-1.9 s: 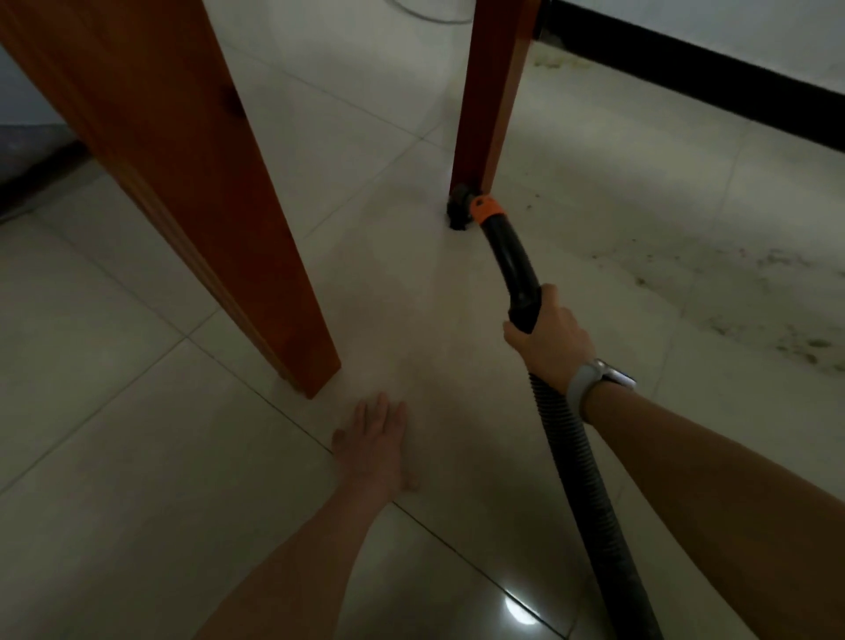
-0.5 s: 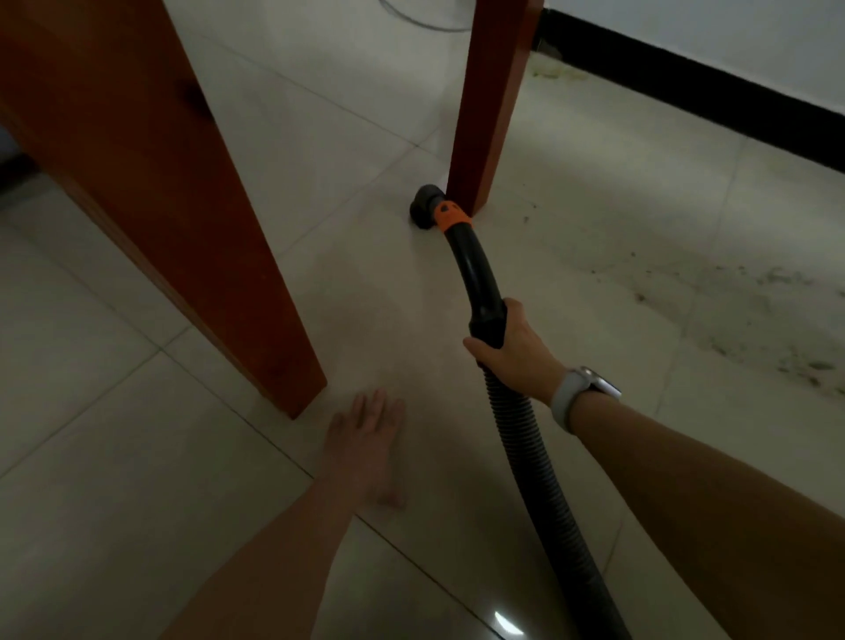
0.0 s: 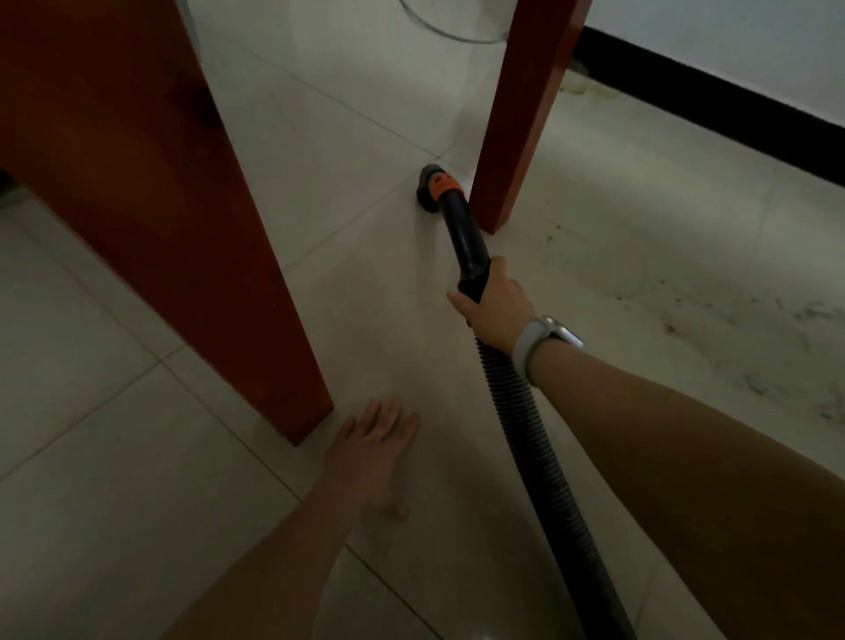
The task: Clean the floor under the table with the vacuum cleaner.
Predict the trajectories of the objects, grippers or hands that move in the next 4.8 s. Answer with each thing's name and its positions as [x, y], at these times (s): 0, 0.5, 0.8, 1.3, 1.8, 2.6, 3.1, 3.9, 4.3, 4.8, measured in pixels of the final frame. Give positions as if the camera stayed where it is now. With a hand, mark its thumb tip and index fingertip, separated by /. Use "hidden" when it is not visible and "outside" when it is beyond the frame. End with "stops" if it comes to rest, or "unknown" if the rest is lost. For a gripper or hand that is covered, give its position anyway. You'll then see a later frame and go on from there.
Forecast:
black vacuum hose with orange-collared handle and brush nozzle: [473, 267] [495, 319] [559, 380] [530, 415] [631, 363] [598, 318] [592, 275] [539, 385] [516, 364] [427, 349]
left hand: [409, 506]/[418, 404] [404, 503]/[414, 404] [399, 469]/[415, 409] [429, 502]/[418, 417] [454, 510]/[428, 414] [478, 458]/[466, 364] [477, 453]/[470, 356] [475, 445]/[451, 359] [453, 432]/[447, 359] [429, 436]/[410, 370]
right hand: [448, 288]/[483, 270] [477, 353]/[509, 316] [530, 409]/[561, 374] [505, 446]/[527, 414] [597, 384]/[626, 373] [568, 337]/[599, 326] [563, 291]/[592, 284] [509, 413]/[535, 380] [491, 358]/[505, 336] [404, 361]/[396, 329]

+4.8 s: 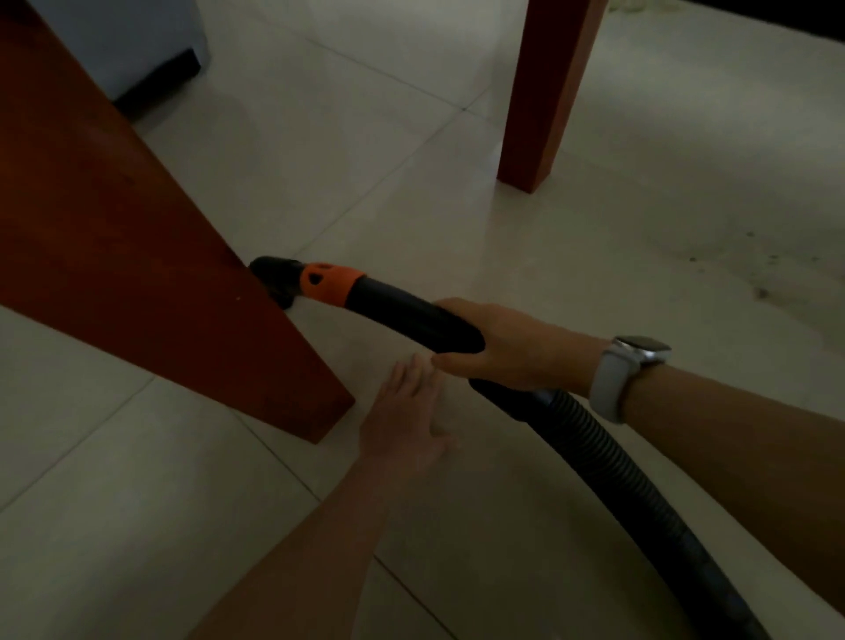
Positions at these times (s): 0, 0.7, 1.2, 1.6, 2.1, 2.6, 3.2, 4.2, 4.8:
black vacuum hose with orange-collared handle and brush nozzle: [452, 335] [584, 331] [680, 394] [655, 451] [758, 492] [804, 484] [825, 401] outside outside
left hand: [462, 430]/[438, 357] [463, 432]/[440, 352] [457, 433]/[438, 349] [466, 447]/[453, 383] [493, 550]/[494, 472] [538, 582]/[524, 461] [535, 586]/[528, 447] [572, 598]/[557, 477] outside/[629, 532]
right hand: [425, 352]/[415, 313] [547, 324]/[565, 284] [639, 384]/[664, 343] [603, 489]/[650, 452] [706, 525]/[762, 512] [748, 520]/[811, 501] [767, 444]/[823, 423] outside outside

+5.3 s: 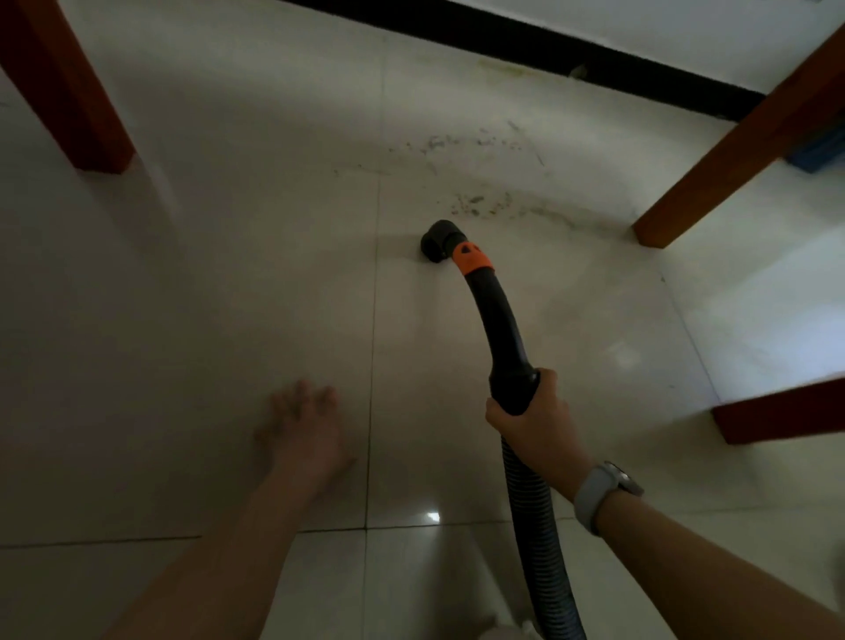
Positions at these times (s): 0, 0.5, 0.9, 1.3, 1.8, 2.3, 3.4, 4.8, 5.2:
black vacuum hose with orange-collared handle and brush nozzle: [510, 362] [483, 330] [390, 260] [393, 221] [453, 270] [525, 288] [537, 358] outside outside
left hand: [356, 449]/[329, 384] [345, 447]/[328, 382] [305, 437]/[278, 363] [305, 440]/[278, 364] [304, 420]/[286, 364] [377, 355]/[372, 301] [526, 307]/[498, 302] [637, 553]/[611, 562] [663, 612]/outside
right hand: [484, 398]/[513, 379] [464, 371]/[491, 348] [375, 296]/[401, 274] [376, 250]/[408, 233] [437, 305]/[467, 287] [506, 325]/[538, 307] [525, 411]/[537, 405] [657, 500]/[621, 506] [649, 505]/[634, 513]

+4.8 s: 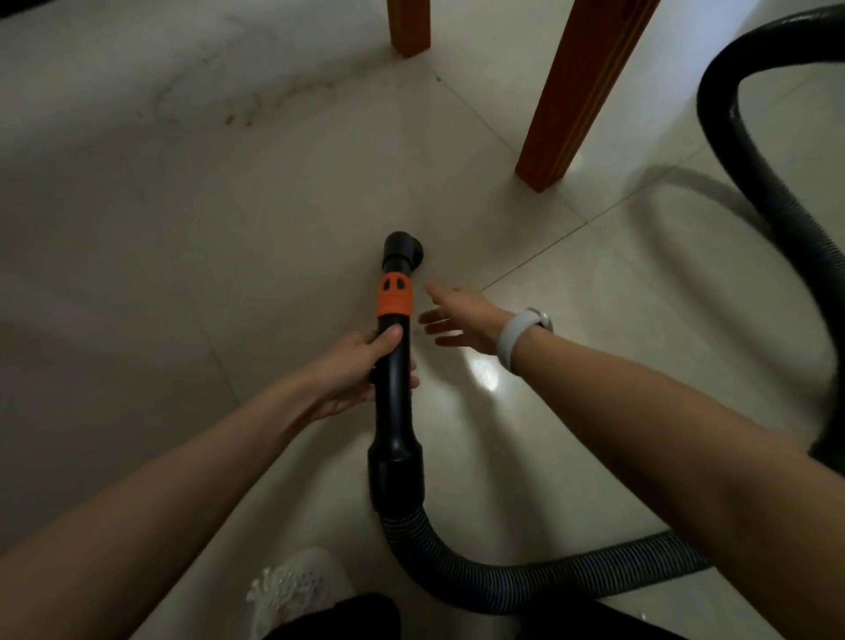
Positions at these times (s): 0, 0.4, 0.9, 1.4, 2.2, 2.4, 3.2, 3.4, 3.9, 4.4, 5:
black vacuum hose with orange-collared handle and brush nozzle: [393, 416] [418, 421] [424, 327] [444, 335] [491, 385] [538, 493] [640, 529] [663, 577] [669, 457] [667, 411] [685, 294]
left hand: [403, 330]/[409, 347] [426, 357]/[436, 390] [433, 293]/[445, 322] [462, 279]/[462, 320] [366, 400]/[364, 400] [330, 473]/[300, 456] [333, 526]/[307, 491] [352, 514]/[326, 477] [422, 504]/[391, 456] [454, 467]/[423, 418] [501, 419]/[473, 369]
right hand: [422, 281]/[422, 302] [428, 288]/[423, 301] [430, 223]/[434, 233] [454, 225]/[455, 237] [391, 301]/[405, 306] [403, 434]/[411, 428] [488, 494]/[490, 484] [507, 540]/[507, 524] [540, 418]/[551, 377] [609, 377]/[631, 374] [653, 233]/[665, 255]

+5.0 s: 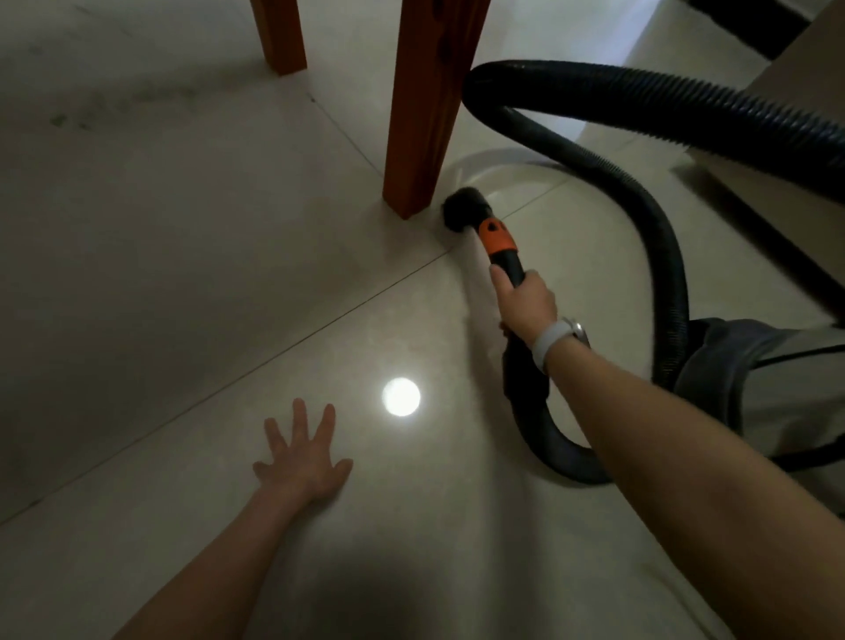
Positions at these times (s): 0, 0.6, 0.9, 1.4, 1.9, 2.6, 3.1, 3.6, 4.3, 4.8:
black vacuum hose with orange-collared handle and brush nozzle: [520, 323] [557, 408] [517, 490] hidden hidden hidden hidden outside outside outside
left hand: [351, 455]/[328, 402] [350, 432]/[331, 403] [321, 451]/[307, 424] unknown
right hand: [489, 265]/[505, 286] [541, 340]/[547, 366] [480, 382]/[494, 412] unknown

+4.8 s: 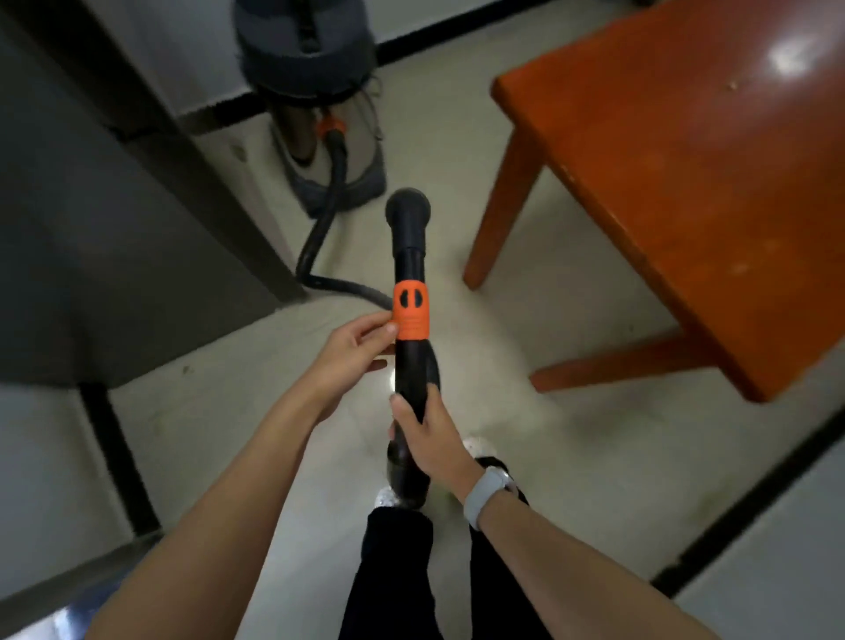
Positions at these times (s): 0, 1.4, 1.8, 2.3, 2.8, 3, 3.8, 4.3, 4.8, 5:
black vacuum hose with orange-collared handle and brush nozzle: [412, 402] [542, 489] [474, 410] [422, 379] [424, 370] [415, 392] [416, 392] [421, 376] [368, 420] [343, 434]
left hand: [397, 324]/[405, 313] [525, 506]/[523, 491] [473, 427]/[464, 414] [430, 394]/[424, 388] [430, 383]/[428, 377] [417, 406]/[417, 399] [417, 405]/[413, 399] [430, 383]/[423, 384] [375, 410]/[371, 429] [351, 424]/[347, 444]
right hand: [391, 396]/[399, 398] [594, 464]/[570, 464] [504, 381]/[493, 385] [430, 341]/[430, 347] [436, 335]/[435, 342] [428, 359]/[428, 363] [438, 356]/[436, 360] [444, 338]/[441, 346] [381, 375]/[380, 383] [358, 388]/[357, 397]

